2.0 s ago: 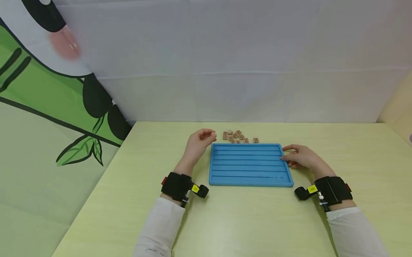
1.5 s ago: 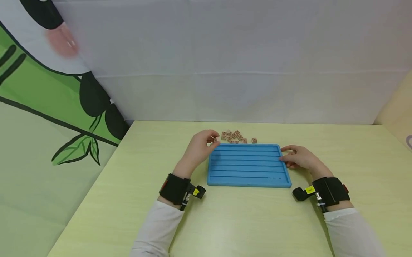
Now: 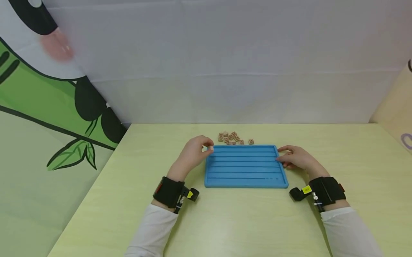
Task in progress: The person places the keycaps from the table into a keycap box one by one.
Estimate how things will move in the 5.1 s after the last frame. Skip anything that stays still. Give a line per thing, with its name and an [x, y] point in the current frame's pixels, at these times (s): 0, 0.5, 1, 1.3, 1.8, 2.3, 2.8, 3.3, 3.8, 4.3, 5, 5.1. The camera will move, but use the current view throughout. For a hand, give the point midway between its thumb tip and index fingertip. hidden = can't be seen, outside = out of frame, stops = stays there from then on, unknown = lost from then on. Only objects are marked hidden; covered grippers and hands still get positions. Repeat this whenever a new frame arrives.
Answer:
left hand: [208, 148] [208, 145] [212, 148] [212, 149] [212, 148] [212, 148] [209, 148] [208, 148] [208, 147] [208, 138] [218, 137] [219, 137]

